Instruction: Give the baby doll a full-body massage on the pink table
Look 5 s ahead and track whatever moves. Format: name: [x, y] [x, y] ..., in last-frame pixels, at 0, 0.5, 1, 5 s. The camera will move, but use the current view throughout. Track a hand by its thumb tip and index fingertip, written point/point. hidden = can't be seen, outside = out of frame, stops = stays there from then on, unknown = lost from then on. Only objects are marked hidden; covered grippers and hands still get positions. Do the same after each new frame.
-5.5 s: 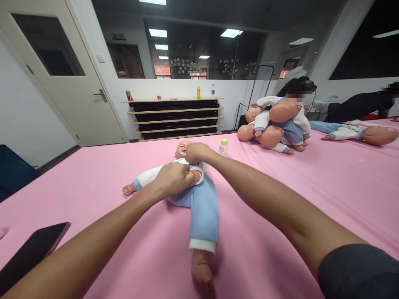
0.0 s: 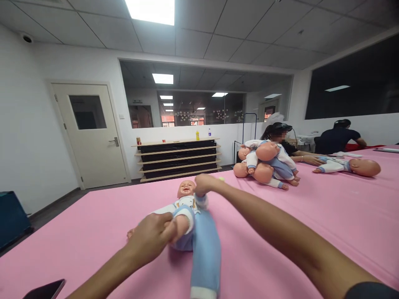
right hand: [200, 194]/[201, 193] [233, 199]/[235, 206] [188, 203]/[185, 202] [201, 215]/[202, 212]

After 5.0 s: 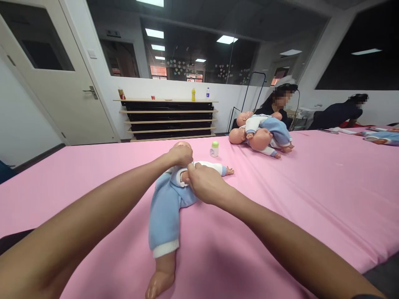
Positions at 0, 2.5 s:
right hand: [190, 176]/[192, 173] [188, 183]/[192, 181]

